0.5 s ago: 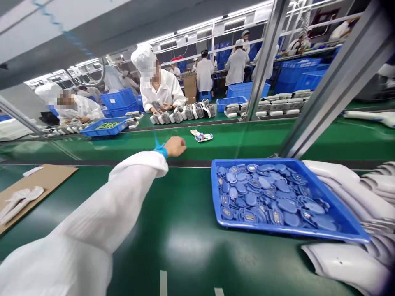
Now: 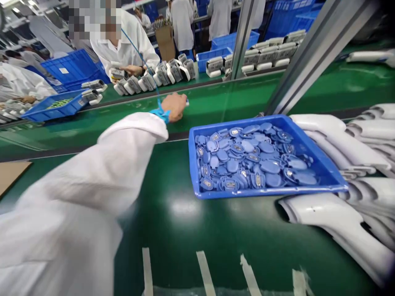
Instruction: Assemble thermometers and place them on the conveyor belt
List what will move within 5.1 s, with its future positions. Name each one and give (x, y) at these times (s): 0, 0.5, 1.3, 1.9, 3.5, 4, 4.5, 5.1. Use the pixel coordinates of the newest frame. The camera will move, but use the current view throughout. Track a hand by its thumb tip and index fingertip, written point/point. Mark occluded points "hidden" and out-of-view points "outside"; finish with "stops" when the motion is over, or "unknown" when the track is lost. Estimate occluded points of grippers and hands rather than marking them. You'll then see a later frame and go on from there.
thermometer body with circuit board and display: (186, 102) (163, 277) outside outside outside outside outside outside
left hand: (184, 110)/(183, 103) (125, 254)/(136, 276) (170, 274)/(164, 231) (172, 258)/(171, 241) (183, 270)/(192, 263) (185, 249)/(188, 230) (200, 287)/(201, 266) (192, 270)/(205, 251)

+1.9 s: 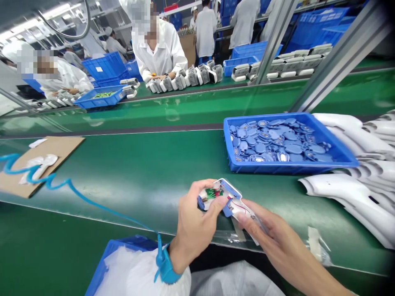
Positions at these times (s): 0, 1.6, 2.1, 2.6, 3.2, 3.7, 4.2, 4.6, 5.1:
thermometer body with circuit board and display: (227, 200) (236, 205) (233, 191) (236, 203) (238, 203) (243, 200) (235, 195) (240, 196) (229, 198)
white plastic cover shell: (343, 192) (343, 192) (343, 192) (343, 192) (343, 192) (312, 198) (283, 204) (239, 207) (230, 205)
left hand: (221, 195)/(217, 186) (229, 202)/(233, 203) (230, 190)/(226, 186) (244, 209)/(240, 205) (238, 199)/(243, 196) (237, 196)/(235, 195) (234, 188)/(238, 187) (243, 207)/(239, 192) (242, 214)/(232, 199)
right hand: (239, 214)/(228, 210) (245, 199)/(243, 203) (288, 194)/(290, 202) (239, 197)/(240, 210) (245, 205)/(242, 206) unknown

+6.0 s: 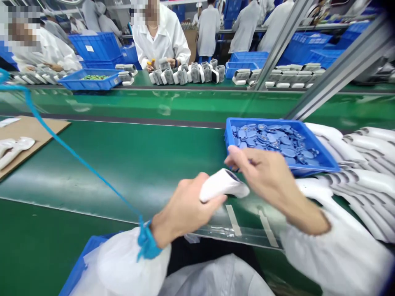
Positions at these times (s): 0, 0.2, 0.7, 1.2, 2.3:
thermometer body with circuit board and display: (225, 181) (194, 169) (183, 163) (228, 163) (220, 192)
white plastic cover shell: (222, 188) (197, 174) (189, 168) (239, 167) (229, 194)
small blue oval battery cap: hidden hidden (248, 143) (244, 164) hidden
left hand: (221, 195)/(211, 190) (192, 178)/(192, 166) (197, 157)/(188, 158) (225, 171)/(222, 172) (215, 157)/(204, 179)
right hand: (231, 148)/(232, 166) (240, 140)/(238, 139) (245, 142)/(239, 139) (243, 167)/(229, 155) (225, 202)/(225, 194)

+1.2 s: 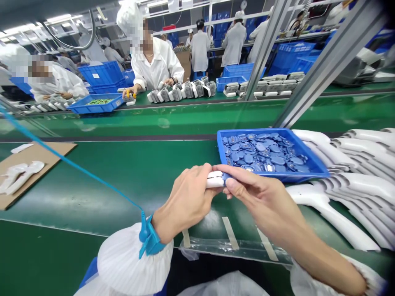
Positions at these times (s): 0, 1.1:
thermometer body with circuit board and display: (215, 177) (211, 206)
white plastic cover shell: (215, 183) (212, 209)
left hand: (215, 184)/(212, 185) (205, 171)/(196, 193)
right hand: (225, 181)/(214, 170) (216, 215)/(217, 207)

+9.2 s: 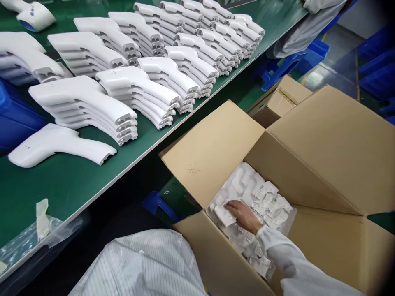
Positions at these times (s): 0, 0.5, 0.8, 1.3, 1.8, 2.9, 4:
stack of white plastic shells: (226, 215) (221, 212) (191, 220) outside outside (70, 128) (49, 141)

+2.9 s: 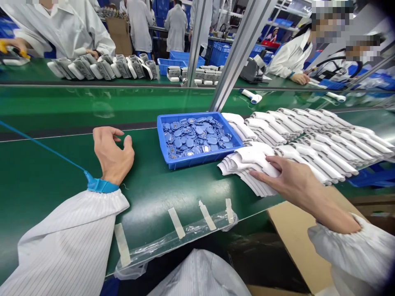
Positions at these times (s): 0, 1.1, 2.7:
stack of white plastic shells: (254, 164) (244, 167) (235, 164)
right hand: (253, 170)/(267, 160) (245, 174)/(256, 162) unknown

